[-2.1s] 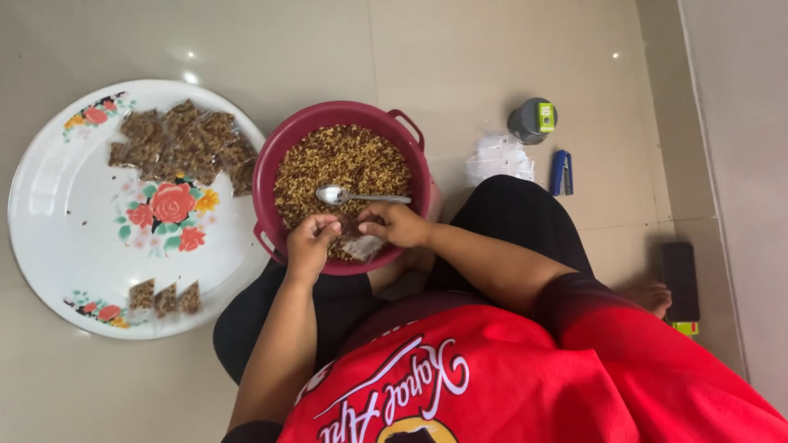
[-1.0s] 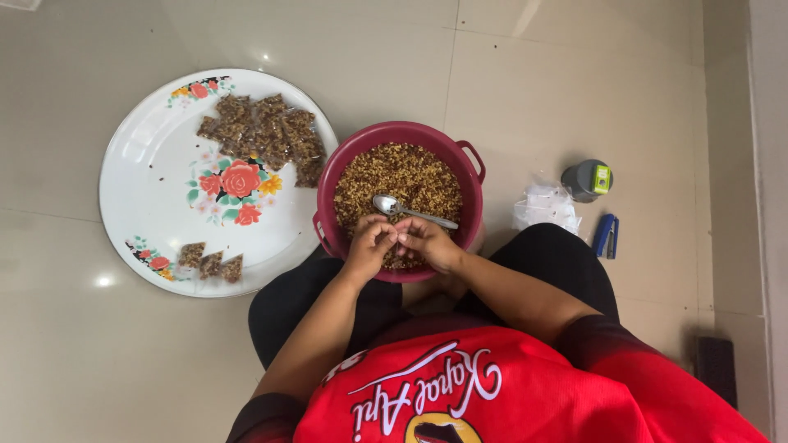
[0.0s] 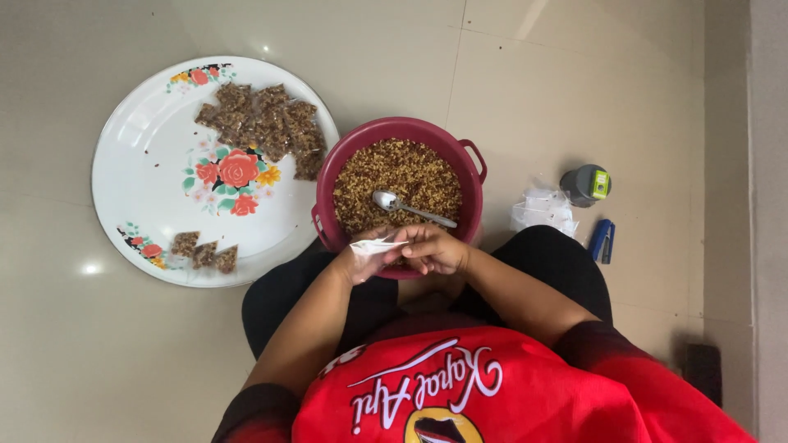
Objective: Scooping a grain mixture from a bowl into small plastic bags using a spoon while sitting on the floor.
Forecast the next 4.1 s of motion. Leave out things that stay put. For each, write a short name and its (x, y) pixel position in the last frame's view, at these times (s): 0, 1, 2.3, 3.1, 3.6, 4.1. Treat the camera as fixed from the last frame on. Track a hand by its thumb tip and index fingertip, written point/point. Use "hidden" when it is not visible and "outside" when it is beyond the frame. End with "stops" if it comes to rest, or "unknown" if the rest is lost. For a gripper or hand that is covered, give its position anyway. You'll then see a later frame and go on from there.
metal spoon: (409, 208) (409, 208) (419, 209) (425, 207) (448, 190) (440, 202)
small clear plastic bag: (377, 250) (391, 257) (372, 228) (371, 226) (376, 226) (380, 227)
left hand: (396, 247)/(398, 238) (406, 268)/(408, 235) (396, 230)/(375, 219) (395, 227)/(375, 216) (398, 229)/(378, 214) (401, 234)/(377, 211)
right hand: (402, 252)/(394, 248) (396, 268)/(401, 263) (440, 215)/(441, 211) (446, 190)/(440, 194) (481, 172)/(474, 173) (476, 182)/(470, 181)

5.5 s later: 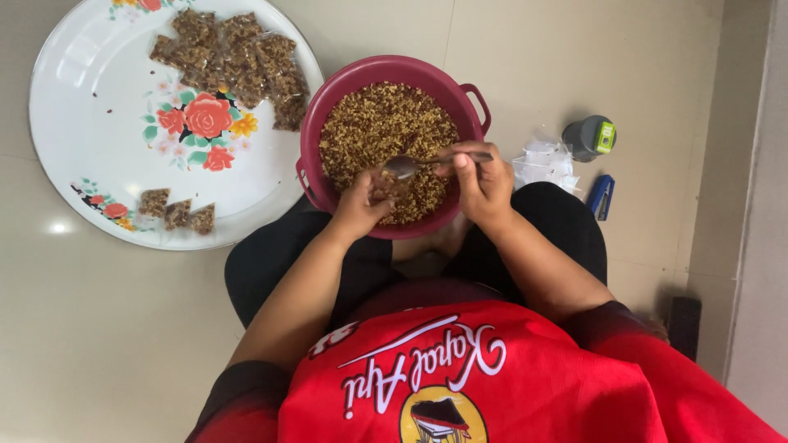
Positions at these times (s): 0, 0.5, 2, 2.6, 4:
metal spoon: (431, 161) (471, 157) (465, 144) (460, 145) (453, 145)
right hand: (461, 154)/(453, 149) (498, 123)/(489, 135) (501, 130)/(499, 119) (498, 137)/(494, 129) (491, 123)/(486, 123)

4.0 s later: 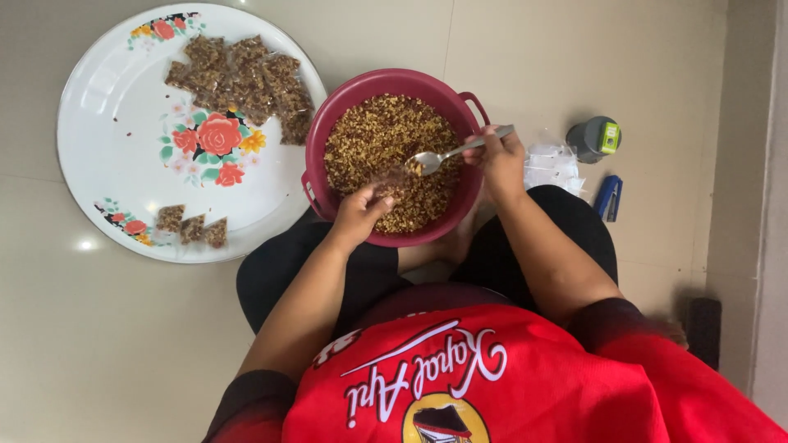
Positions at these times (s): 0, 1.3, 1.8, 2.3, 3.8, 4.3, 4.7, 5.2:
metal spoon: (453, 153) (449, 155) (423, 175) stops
small clear plastic bag: (388, 187) (383, 192) (389, 195) (400, 209) (401, 207) (397, 205) (402, 208) (404, 208)
left hand: (397, 198)/(394, 187) (397, 198)/(390, 190) (399, 202)/(393, 191) (402, 208)/(398, 200) (397, 201)/(396, 198) (401, 203)/(395, 196) (405, 214)/(400, 204) (411, 217)/(406, 204)
right hand: (490, 130)/(485, 130) (481, 154)/(485, 150) (428, 196)/(432, 175) (403, 204)/(403, 200) (392, 215)/(394, 205) (397, 218)/(404, 195) (400, 213)/(404, 202) (404, 206)/(400, 193)

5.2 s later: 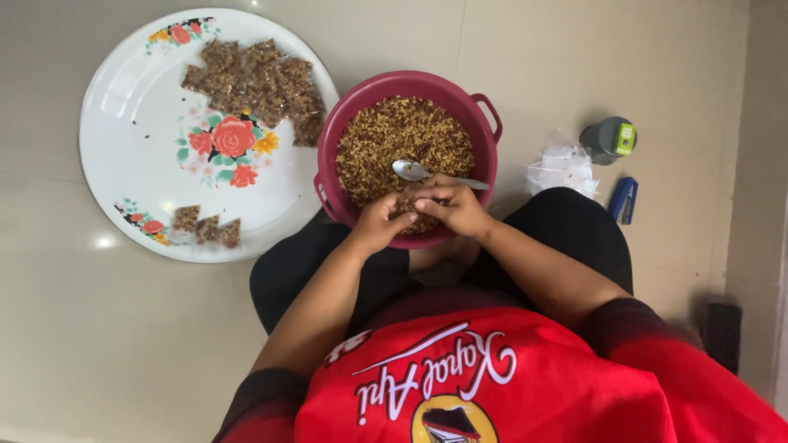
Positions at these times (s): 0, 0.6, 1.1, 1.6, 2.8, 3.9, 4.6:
small clear plastic bag: (415, 208) (415, 213) (418, 214) (422, 212) (416, 214) (410, 218) (395, 224)
left hand: (422, 218)/(417, 204) (430, 219)/(425, 212) (429, 228)/(424, 216) (417, 208)/(416, 221) (414, 204)/(409, 200) (412, 206)/(410, 198) (394, 209)/(394, 203)
right hand: (415, 206)/(411, 194) (415, 198)/(409, 196) (416, 197)/(408, 202) (417, 193)/(414, 207) (415, 204)/(418, 207) (406, 226)/(407, 219) (406, 233)/(410, 224)

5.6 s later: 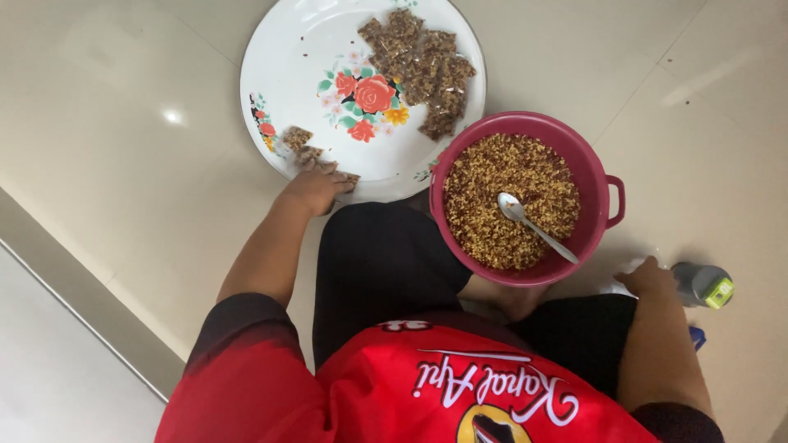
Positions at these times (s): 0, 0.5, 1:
left hand: (323, 199)/(355, 185) (324, 199)/(337, 192) (488, 252)/(498, 252)
right hand: (613, 276)/(648, 263) (622, 271)/(646, 268) (658, 283)/(654, 280)

